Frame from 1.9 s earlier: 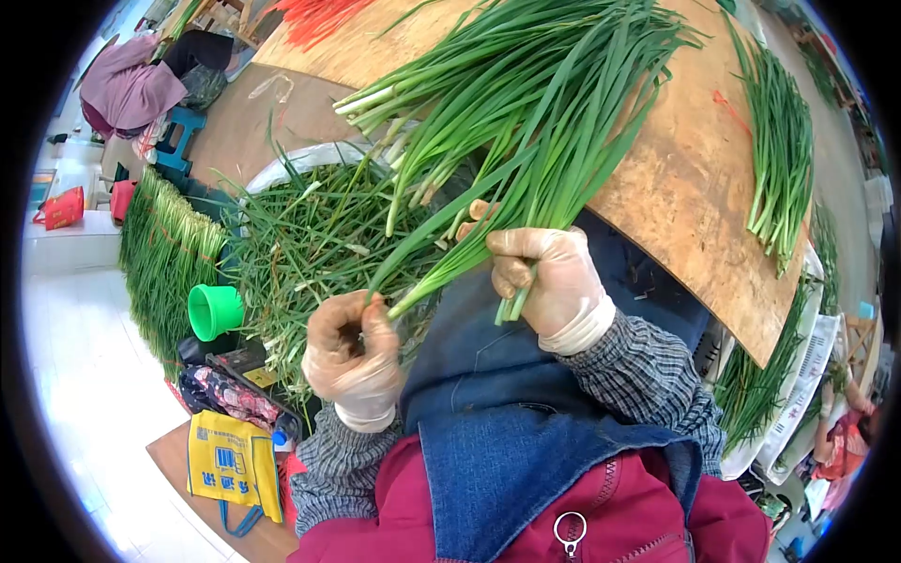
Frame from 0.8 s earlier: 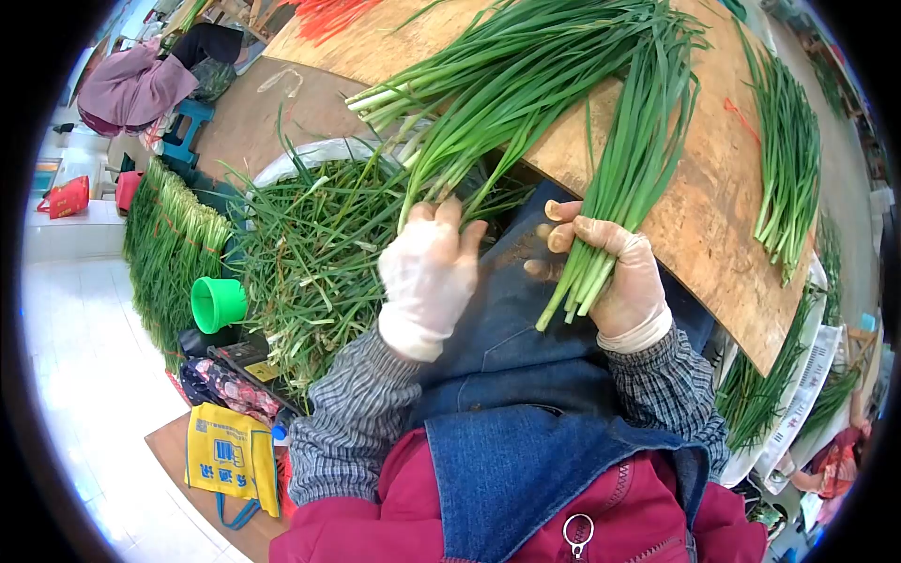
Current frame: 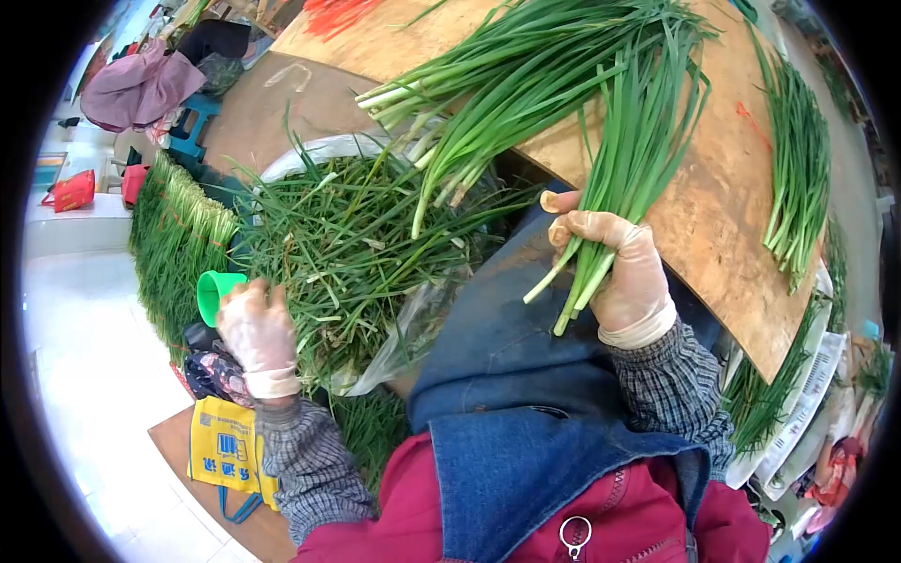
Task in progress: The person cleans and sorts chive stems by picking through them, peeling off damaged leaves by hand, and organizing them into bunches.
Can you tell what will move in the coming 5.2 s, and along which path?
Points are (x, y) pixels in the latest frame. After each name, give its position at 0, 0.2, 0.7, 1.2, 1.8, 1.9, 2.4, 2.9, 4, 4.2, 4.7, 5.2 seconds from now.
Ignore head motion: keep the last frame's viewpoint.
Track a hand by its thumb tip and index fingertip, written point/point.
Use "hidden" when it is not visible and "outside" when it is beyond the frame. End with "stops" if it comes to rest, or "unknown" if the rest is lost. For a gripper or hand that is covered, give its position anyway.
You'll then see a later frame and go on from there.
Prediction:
bunch of cleaned chives: (629, 162) (622, 152) (617, 162) (639, 159) (630, 162) (634, 154) (633, 147) (628, 164) (654, 156) (641, 154) (648, 158) (629, 163)
left hand: (293, 279)/(281, 278) (414, 226)/(409, 215) (515, 258)/(513, 253) (459, 221)/(451, 218) (516, 247)/(520, 252) (436, 243)/(449, 248) (502, 212)/(503, 213) (556, 235)/(559, 243) (381, 235)/(374, 214) (381, 237)/(372, 203) (455, 195)/(455, 210) (543, 215)/(540, 215)
right hand: (579, 215)/(558, 202) (565, 203)/(544, 187) (544, 212)/(539, 187) (603, 197)/(574, 187) (557, 215)/(558, 204) (567, 209)/(566, 191) (576, 195)/(570, 188) (574, 208)/(558, 207) (591, 187)/(581, 188) (576, 192)/(567, 193) (585, 199)/(578, 201) (578, 201)/(572, 194)

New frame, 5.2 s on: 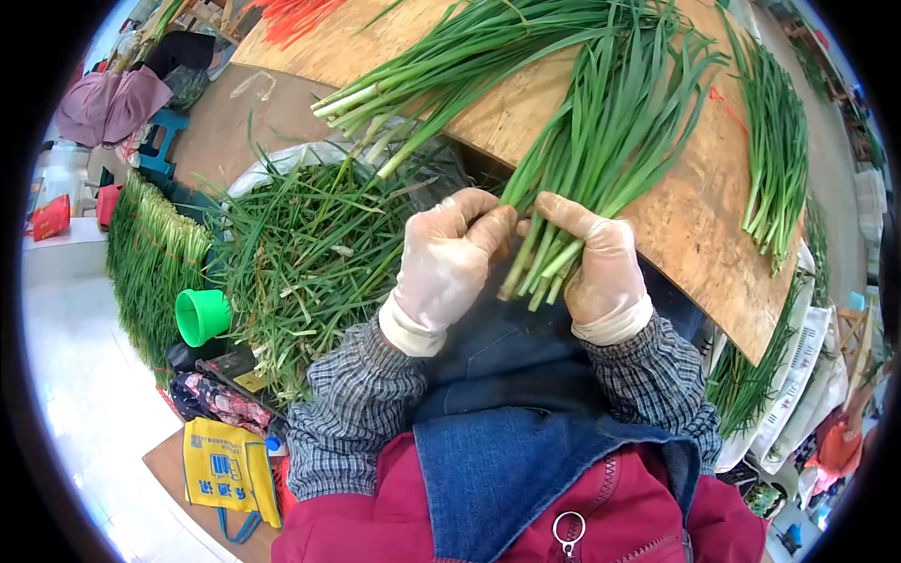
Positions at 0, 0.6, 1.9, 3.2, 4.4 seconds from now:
bunch of cleaned chives: (598, 158) (590, 147) (601, 127) (562, 148) (586, 115)
left hand: (510, 217)/(507, 217) (410, 168)/(388, 154) (374, 214)/(345, 200) (481, 251)/(474, 239) (277, 175)/(261, 143)
right hand: (545, 201)/(540, 194) (552, 206)/(528, 192) (556, 185)/(539, 177) (538, 233)/(505, 172) (566, 194)/(532, 172)

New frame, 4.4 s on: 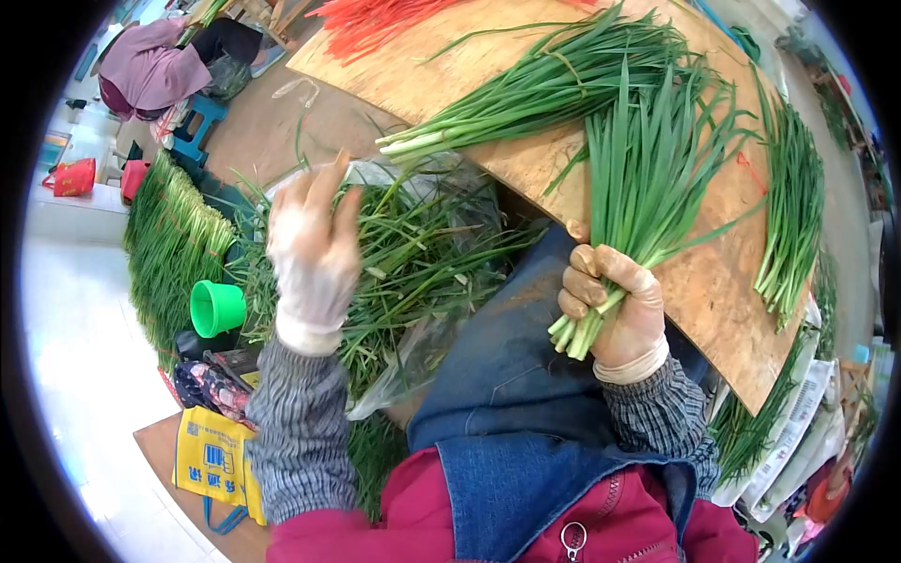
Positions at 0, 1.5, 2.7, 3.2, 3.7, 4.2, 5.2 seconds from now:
bunch of cleaned chives: (636, 190) (640, 211) (655, 227) (665, 221) (665, 221) (666, 224) (677, 214)
left hand: (349, 197)/(338, 164) (564, 292)/(575, 268) (533, 273)/(534, 273) (348, 262)/(368, 270) (548, 246)/(549, 235) (550, 243)/(532, 251) (306, 283)/(336, 276)
right hand: (613, 256)/(585, 233) (596, 257)/(590, 255) (595, 270)/(591, 269) (618, 269)/(607, 266) (630, 271)/(613, 267) (628, 273)/(612, 264) (633, 257)/(627, 254)

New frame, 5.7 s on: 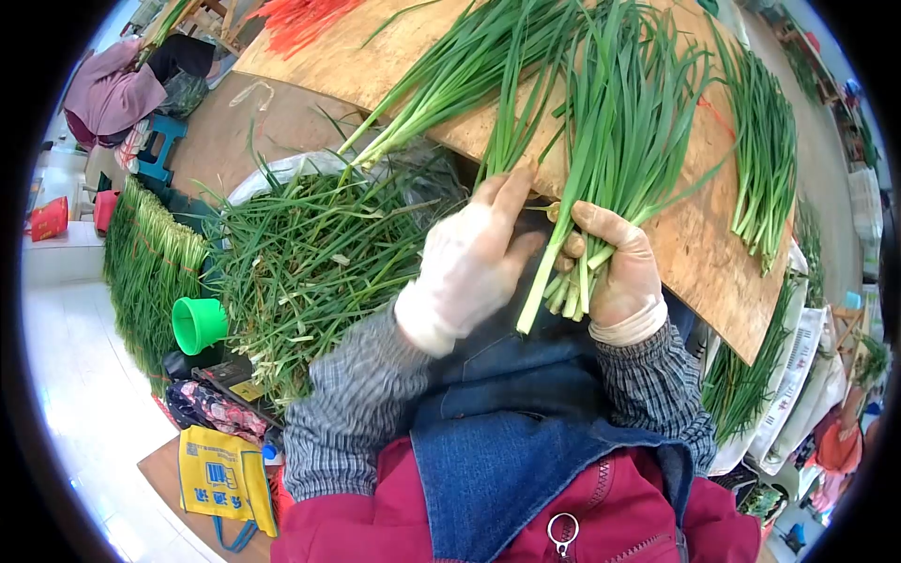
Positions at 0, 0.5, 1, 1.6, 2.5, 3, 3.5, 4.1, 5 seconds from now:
bunch of cleaned chives: (619, 148) (629, 159) (624, 156) (648, 156) (623, 162) (675, 157) (826, 109) (660, 134) (662, 160)
loose bunch of untrimmed chives: (450, 70) (450, 70) (450, 70) (450, 70) (450, 70) (450, 70) (450, 70) (464, 56) (460, 96)
thin chive stems: (510, 129) (510, 129) (510, 129) (506, 138) (422, 190) hidden hidden hidden hidden
left hand: (522, 231)/(525, 176) (145, 258)/(126, 242) (545, 280)/(547, 243) (457, 214)/(466, 208) (397, 267)/(374, 243) (636, 249)/(637, 198) (535, 129)/(531, 119) (376, 169)/(369, 129) (478, 207)/(486, 182)
right hand: (583, 211)/(571, 205) (598, 217)/(580, 215) (585, 216)/(573, 211) (639, 219)/(601, 199) (619, 223)/(585, 211) (645, 229)/(630, 199) (855, 158)/(797, 93) (689, 184)/(665, 200) (506, 161)/(488, 154)

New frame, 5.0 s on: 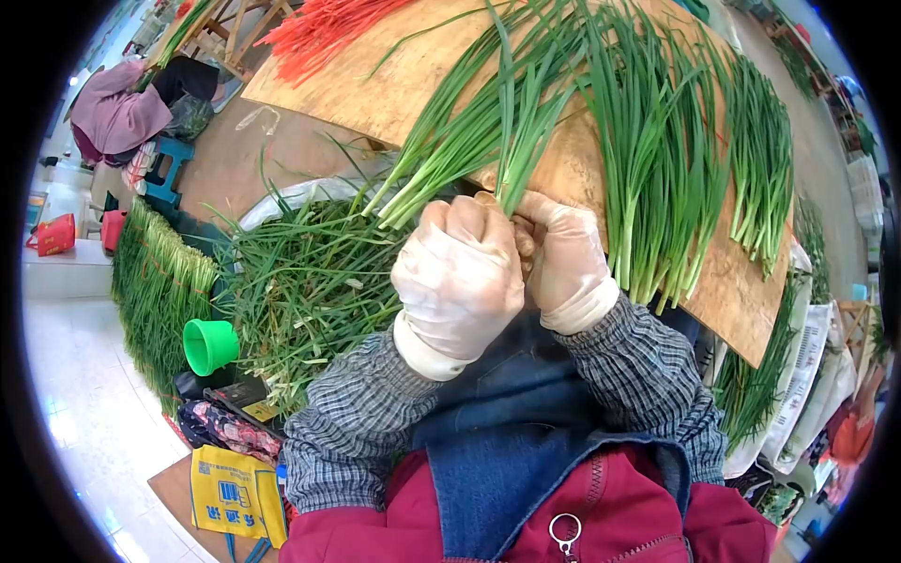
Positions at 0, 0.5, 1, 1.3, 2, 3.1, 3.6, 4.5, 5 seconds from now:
bunch of cleaned chives: (662, 169) (662, 169) (662, 169) (662, 169) (662, 169) (662, 169) (662, 169) (642, 155) (685, 159)
loose bunch of untrimmed chives: (472, 124) (472, 124) (472, 124) (472, 124) (457, 134) (518, 144) (755, 169) hidden hidden
single chive stalk: (524, 141) (532, 170) (527, 165) (538, 164) (521, 164) (552, 181) hidden hidden hidden
left hand: (490, 234)/(497, 210) (475, 233)/(485, 244) (496, 231)/(494, 230) (354, 271)/(374, 267) (381, 231)/(366, 214) (485, 262)/(486, 229) (536, 248)/(540, 233) (618, 264)/(617, 248) (622, 344)/(622, 335)
right hand: (515, 189)/(497, 182) (533, 210)/(509, 204) (532, 215)/(510, 212) (536, 201)/(518, 193) (479, 205)/(466, 212) (505, 202)/(496, 213) (739, 213)/(703, 206) (640, 228)/(628, 233) (618, 290)/(608, 284)

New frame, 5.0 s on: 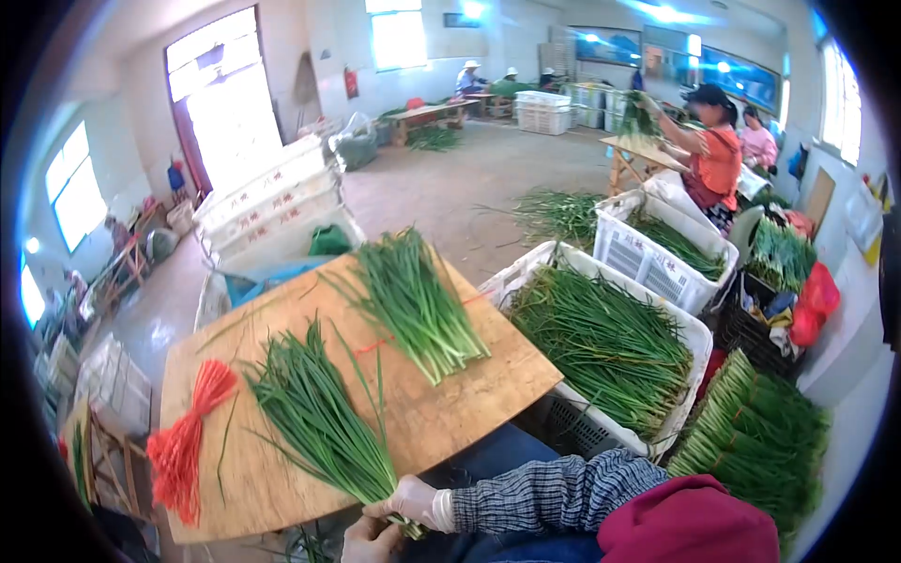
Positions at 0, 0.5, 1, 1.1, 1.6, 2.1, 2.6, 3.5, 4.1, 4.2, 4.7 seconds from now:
bunch of cleaned chives: (331, 429) (221, 432) (315, 477) (313, 479) (279, 481) (286, 392) (312, 375) (385, 337) (424, 316) (415, 318) (399, 314)
left hand: (395, 526)/(399, 520) (276, 521)/(287, 511) (348, 549)/(360, 547) (349, 549)/(360, 547) (339, 550)/(336, 542) (272, 392)/(264, 375) (320, 392)/(309, 376) unknown
right hand: (366, 512)/(370, 510) outside outside/(353, 560) outside (303, 532)/(309, 523) (237, 408)/(229, 366) (285, 385)/(281, 357) unknown

